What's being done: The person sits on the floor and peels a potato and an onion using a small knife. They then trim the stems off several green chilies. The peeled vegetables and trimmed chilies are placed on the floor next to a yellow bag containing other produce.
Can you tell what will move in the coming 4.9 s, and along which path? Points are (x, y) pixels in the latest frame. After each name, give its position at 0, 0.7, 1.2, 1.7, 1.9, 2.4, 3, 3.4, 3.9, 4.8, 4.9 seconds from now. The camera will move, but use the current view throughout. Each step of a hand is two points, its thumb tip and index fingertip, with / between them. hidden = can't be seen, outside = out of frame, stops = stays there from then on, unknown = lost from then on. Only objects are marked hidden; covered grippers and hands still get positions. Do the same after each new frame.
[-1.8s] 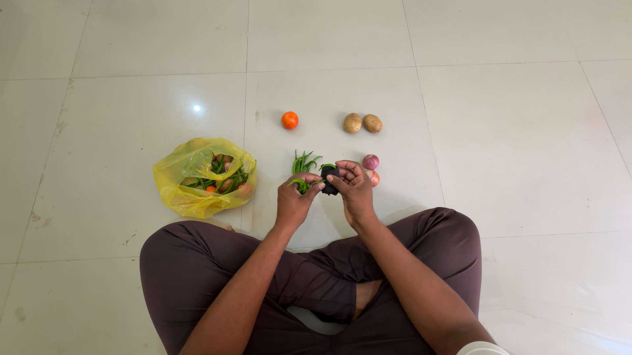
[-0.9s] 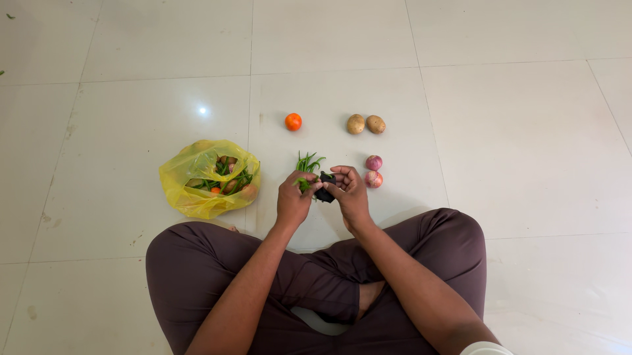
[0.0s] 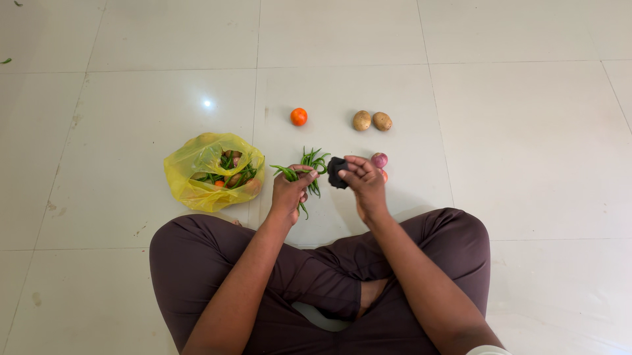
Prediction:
black cloth: (337, 173) (341, 176) (327, 181) (338, 175) (334, 180) (338, 177) (354, 171) (354, 170) (339, 173) (339, 184) (341, 182)
bunch of green chilies: (294, 178) (307, 181) (302, 179) (300, 179) (299, 180) (289, 170) (301, 164) (305, 167) (289, 184) (312, 183) (312, 178)
left hand: (315, 175)/(311, 172) (323, 181)/(323, 181) (322, 180)/(323, 177) (323, 180)/(319, 173) (324, 177)/(322, 174) (300, 174)/(299, 169) (310, 167)/(302, 171) (311, 168)/(304, 168) (295, 177)/(301, 168) (329, 178)/(322, 186) (324, 172)/(322, 182)
right hand: (342, 173)/(346, 158) (339, 174)/(344, 159) (332, 180)/(333, 165) (342, 172)/(348, 157) (335, 176)/(342, 163) (340, 175)/(342, 161) (357, 167)/(360, 155) (360, 165)/(361, 154) (352, 170)/(352, 157) (341, 180)/(346, 165) (345, 177)/(349, 162)

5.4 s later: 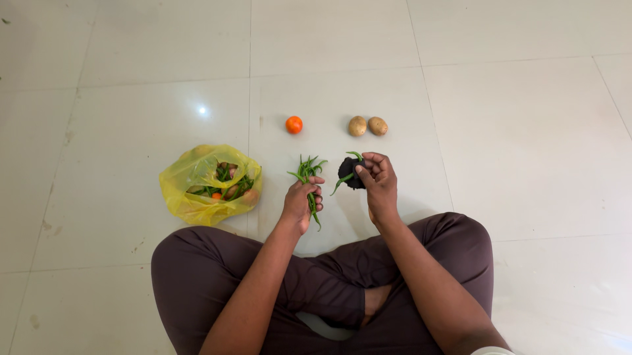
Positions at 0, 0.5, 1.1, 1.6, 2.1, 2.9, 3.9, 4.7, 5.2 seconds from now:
black cloth: (351, 173) (343, 177) (341, 177) (353, 172) (353, 171) (338, 181) (339, 181) (348, 173) (332, 189)
long curved green chili: (352, 173) (348, 172) (341, 162) (354, 174) (343, 167) (352, 172) (346, 170) (335, 187) (330, 183)
left hand: (315, 186)/(322, 183) (331, 187)/(336, 191) (324, 183)/(329, 186) (330, 190)/(332, 194) (326, 185)/(331, 188) (337, 191)/(333, 190) (327, 190)/(330, 196) (324, 193)/(325, 197) (321, 190)/(321, 195)
right hand: (358, 169)/(363, 156) (351, 175)/(354, 163) (350, 177)/(350, 163) (356, 171)/(363, 154) (361, 168)/(358, 159) (347, 176)/(346, 164) (345, 179)/(347, 164) (354, 176)/(354, 167) (335, 190)/(333, 172)

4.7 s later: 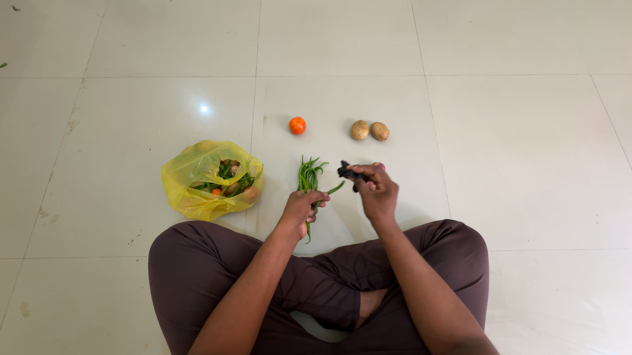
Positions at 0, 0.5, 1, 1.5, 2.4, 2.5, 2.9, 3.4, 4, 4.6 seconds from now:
black cloth: (350, 175) (333, 189) (362, 166) (337, 184) (343, 177) (349, 175) (349, 172) (346, 180) (335, 187) (347, 176)
bunch of green chilies: (311, 204) (308, 202) (305, 196) (320, 207) (323, 208) (321, 206) (315, 200) (313, 197) (312, 197) (316, 192)
long curved green chili: (336, 188) (331, 183) (327, 172) (340, 182) (342, 182) (341, 183) (333, 175) (347, 175) (341, 173) (344, 180)
right hand: (355, 177)/(355, 168) (336, 190)/(335, 172) (367, 170)/(370, 155) (339, 183)/(343, 167) (347, 178)/(350, 162) (352, 177)/(355, 162) (351, 177)/(353, 162) (350, 177)/(352, 164) (337, 187)/(342, 165) (351, 176)/(360, 155)

